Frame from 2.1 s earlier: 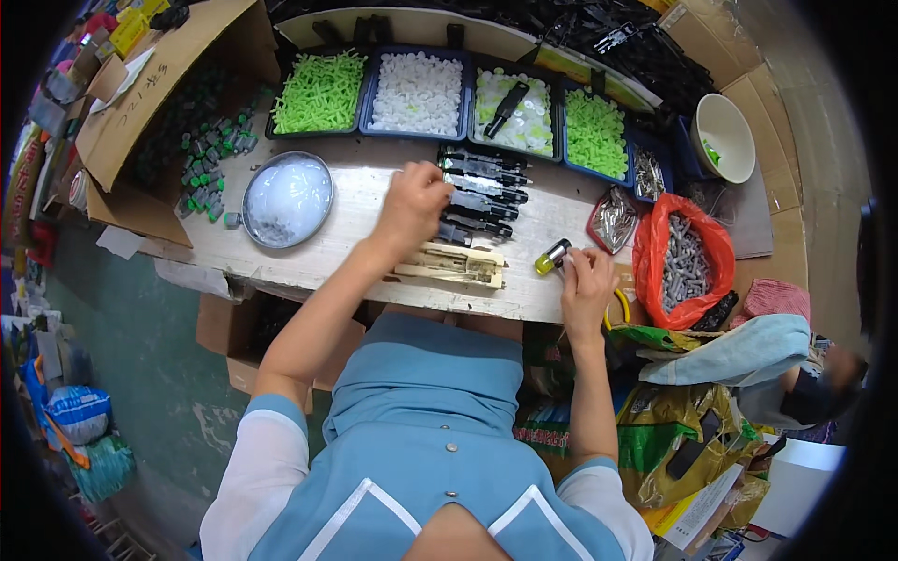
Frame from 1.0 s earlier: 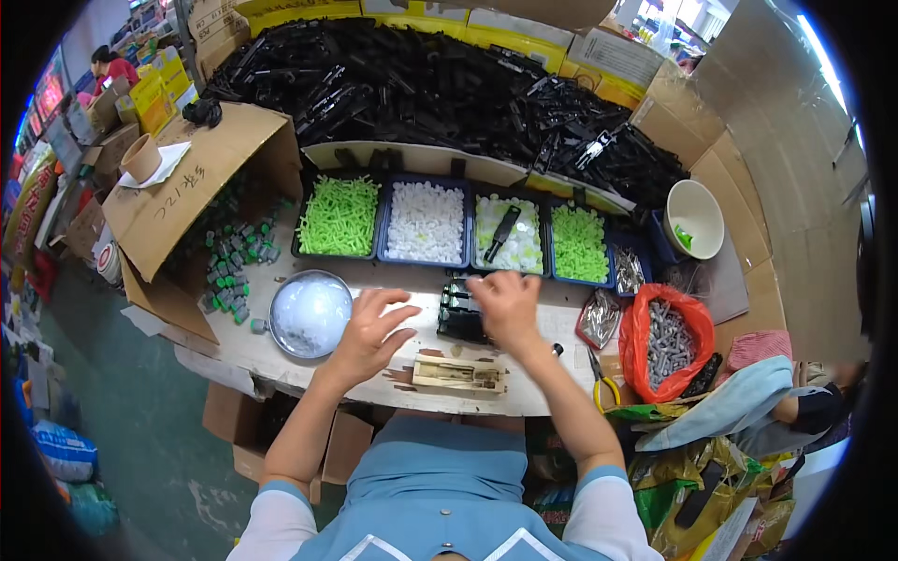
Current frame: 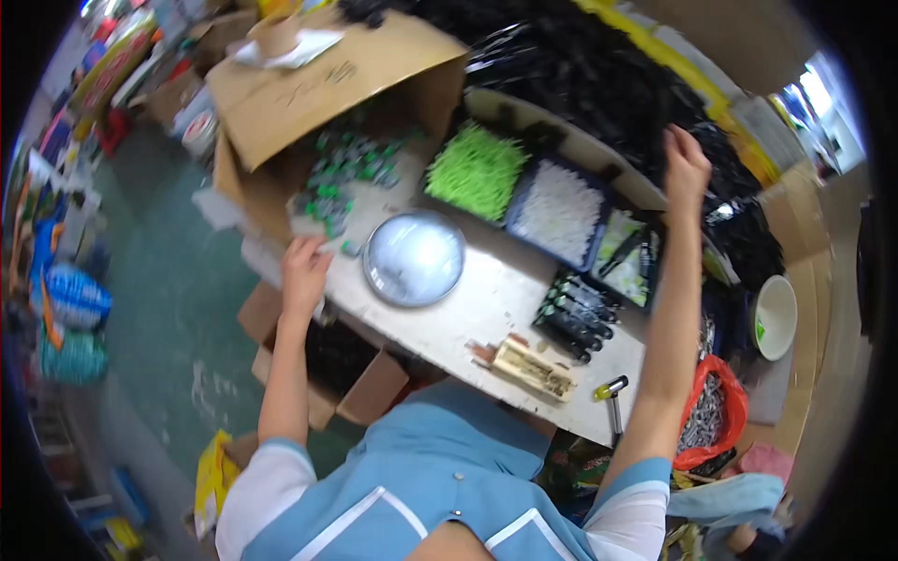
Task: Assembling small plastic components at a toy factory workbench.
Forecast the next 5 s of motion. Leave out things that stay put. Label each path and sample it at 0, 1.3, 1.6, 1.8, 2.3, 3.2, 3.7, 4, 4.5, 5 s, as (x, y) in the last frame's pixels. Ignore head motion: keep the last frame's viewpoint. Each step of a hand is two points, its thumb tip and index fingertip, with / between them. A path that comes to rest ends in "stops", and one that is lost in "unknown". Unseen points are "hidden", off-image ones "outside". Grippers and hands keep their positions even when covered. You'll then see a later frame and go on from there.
black toy housing base: (669, 140) (522, 363) (524, 362) (523, 362) (530, 371) stops
grey and green plastic cap: (321, 247) (503, 353) (507, 355) (509, 356) stops
small white plastic gear: hidden hidden hidden hidden hidden (544, 205) (554, 356) (544, 381) (542, 381) (538, 373)
thin metal axle pin: hidden hidden hidden hidden hidden hidden (587, 374) (552, 382) (547, 384) (545, 370)
left hand: (328, 257)/(325, 241) (504, 351)/(509, 341) (514, 353)/(511, 344) (512, 351)/(505, 346) (543, 251)/(536, 238) (546, 208)/(544, 204) (548, 355)/(557, 344) (538, 382)/(546, 370) stops
right hand: (665, 138)/(661, 129) (530, 371)/(539, 353) (530, 369)/(537, 355) (531, 369)/(536, 357) (658, 365)/(664, 359) (668, 370)/(671, 359) (596, 380)/(598, 375) (559, 382)/(559, 379) (553, 379)/(555, 378) (546, 378)/(551, 373)

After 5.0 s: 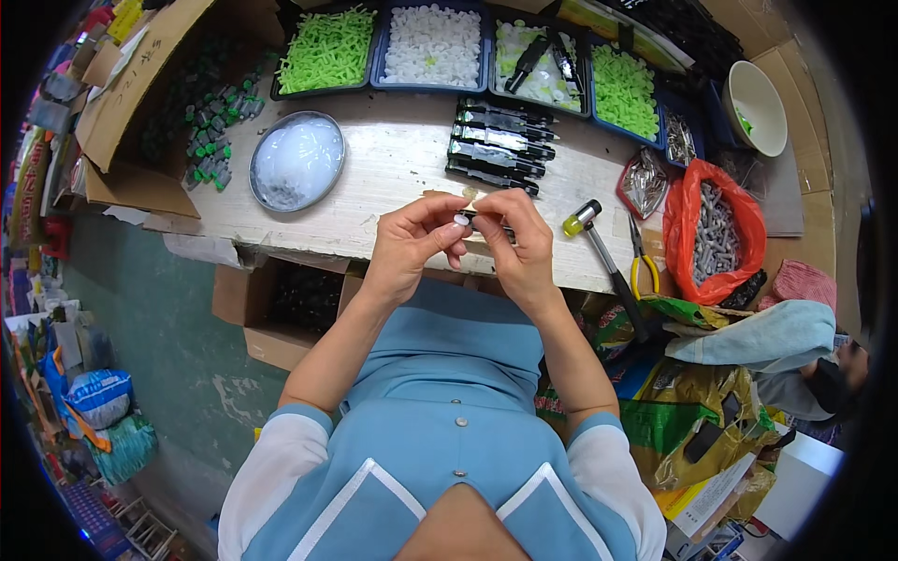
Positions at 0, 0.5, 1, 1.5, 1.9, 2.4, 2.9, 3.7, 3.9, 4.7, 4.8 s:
pale green plastic gear: hidden hidden hidden hidden hidden hidden (526, 162) (504, 238) (496, 236) (474, 217) (470, 219)
thin metal axle pin: hidden hidden hidden hidden hidden hidden (628, 174) (510, 229) (498, 229) (477, 215) hidden
left hand: (459, 227)/(466, 207) (452, 214)/(453, 200) (445, 219)/(448, 201) (449, 220)/(442, 203) (541, 98)/(540, 88) (542, 82)/(538, 77) (526, 164)/(533, 155) (498, 241)/(509, 228) (486, 233)/(495, 226) (446, 213)/(448, 197) (446, 223)/(446, 199)
right hand: (476, 222)/(478, 214) (476, 210)/(481, 208) (470, 218)/(460, 210) (597, 180)/(595, 174) (645, 196)/(650, 189) (641, 194)/(638, 190) (628, 178)/(625, 170) (519, 221)/(512, 217) (505, 224)/(498, 220) (485, 228)/(487, 219) (483, 229)/(483, 222)

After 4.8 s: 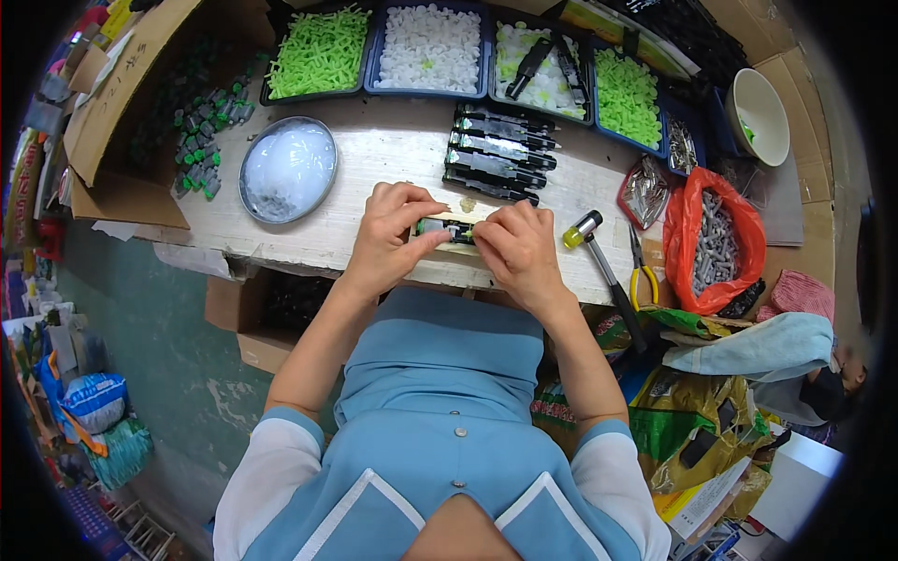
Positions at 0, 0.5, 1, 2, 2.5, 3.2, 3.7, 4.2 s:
bright green plastic gear: hidden hidden hidden (584, 119) (491, 231) (484, 235) stops
thin metal axle pin: hidden hidden hidden hidden (525, 218) (496, 221) (489, 229) (486, 228)
left hand: (444, 236)/(444, 210) (454, 246)/(459, 221) (574, 172)/(574, 159) (590, 115)/(593, 112) (487, 229)/(495, 217) (470, 234)/(478, 222) stops
right hand: (481, 241)/(482, 235) (482, 244)/(475, 234) (646, 204)/(645, 200) (649, 199)/(648, 190) (535, 213)/(534, 203) (512, 214)/(513, 203) (502, 222)/(502, 212) (500, 230)/(499, 219)

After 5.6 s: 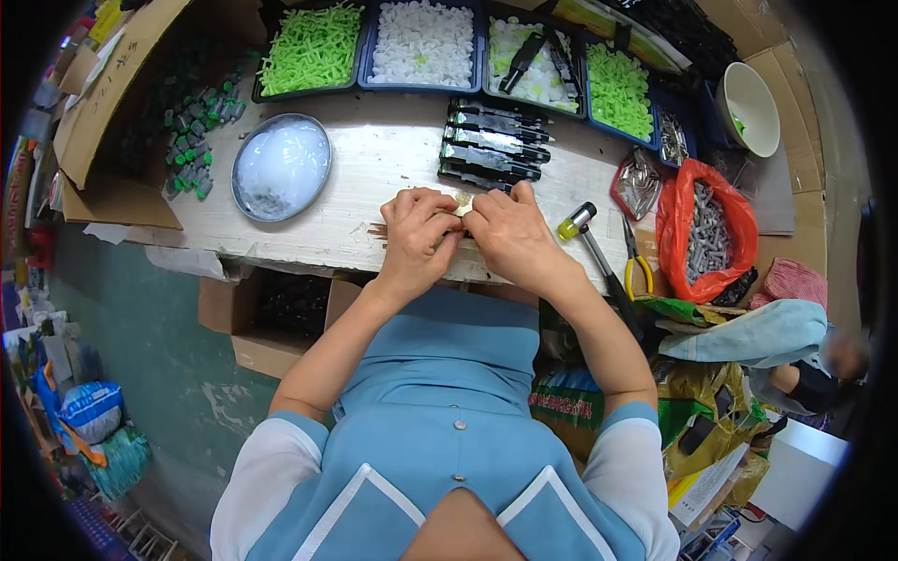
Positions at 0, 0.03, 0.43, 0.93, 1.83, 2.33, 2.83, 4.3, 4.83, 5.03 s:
green plastic plunger rod: hidden hidden hidden hidden hidden (321, 58) (289, 46) (260, 195) (436, 227) (442, 231)
grey plastic cylinder: hidden hidden hidden hidden hidden hidden hidden (590, 227) (482, 234) (470, 235)
left hand: (456, 235)/(457, 227) (456, 235)/(458, 227) (455, 234)/(458, 227) (464, 235)/(470, 225) (332, 72)/(329, 59) (322, 69)/(326, 57) (278, 46)/(287, 43) (254, 204)/(255, 194) (418, 225)/(424, 219) (426, 227)/(433, 222)
right hand: (485, 236)/(476, 227) (484, 236)/(476, 227) (497, 230)/(487, 223) (721, 223)/(726, 210) (695, 236)/(699, 227) (699, 238)/(704, 230) (712, 234)/(716, 229) (590, 237)/(598, 221) (487, 244)/(487, 223) (486, 248)/(484, 231)

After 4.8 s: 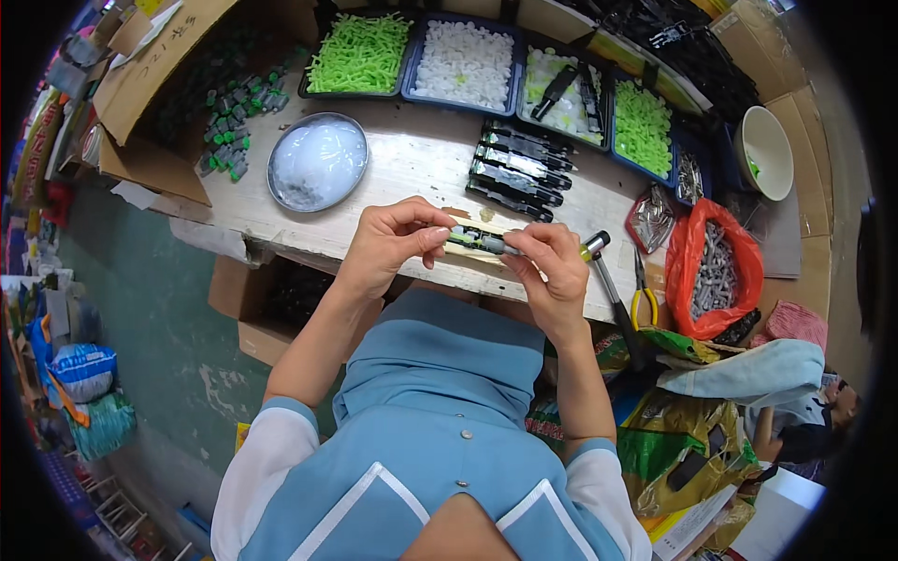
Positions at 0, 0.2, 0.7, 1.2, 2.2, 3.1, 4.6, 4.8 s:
green plastic plunger rod: (460, 237) (466, 242) (465, 255) (510, 243) (510, 244) (498, 242) (503, 240) (498, 246)
grey plastic cylinder: (502, 248) (491, 249) (477, 257) (535, 251) (524, 243) (516, 248) stops
left hand: (444, 233)/(450, 228) (452, 236)/(458, 233) (464, 241)/(469, 239) (480, 250)/(485, 228) (481, 252)/(485, 243) unknown
right hand: (506, 259)/(508, 239) (504, 262)/(505, 246) (505, 273)/(494, 259) (539, 264)/(542, 250) (524, 257)/(523, 242) (523, 256)/(520, 239) (538, 269)/(529, 260) (542, 240)/(533, 231)

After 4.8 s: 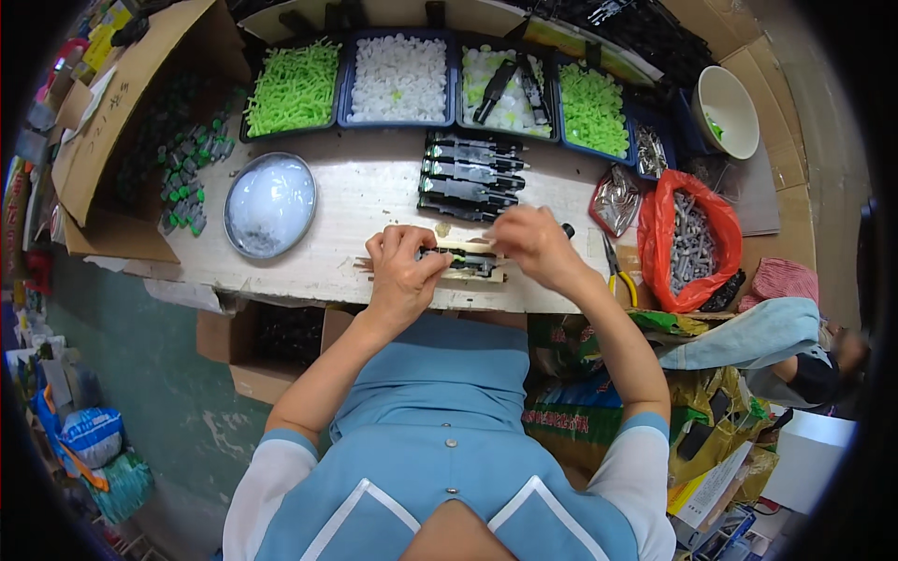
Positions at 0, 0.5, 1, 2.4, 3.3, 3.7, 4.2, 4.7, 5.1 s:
yellow-faced mallet: (568, 233) (568, 233) (568, 233) (537, 283) (512, 278) (473, 262) (490, 208) (472, 232) (575, 249)
black toy housing base: (462, 261) (462, 261) (462, 261) (462, 261) (462, 261) (462, 261) (462, 261) (462, 261) (478, 225)
black toy housing cover: (494, 90) (501, 74) (444, 253) (456, 260) (457, 260) (436, 256) (448, 263) (437, 257) (478, 217)
left hand: (442, 267)/(446, 261) (444, 270)/(449, 263) (428, 276)/(420, 233) (401, 266)/(446, 257) (412, 260)/(447, 252) (407, 255)/(437, 210) (438, 296)/(453, 271) (448, 295)/(460, 273) (450, 230)/(460, 212)
right hand: (503, 244)/(492, 237) (490, 79)/(518, 75) (476, 258)/(471, 233) (532, 279)/(531, 260) (506, 273)/(515, 262) (481, 262)/(477, 241) (482, 212)/(483, 203) (474, 230)/(479, 226) (571, 250)/(577, 231)

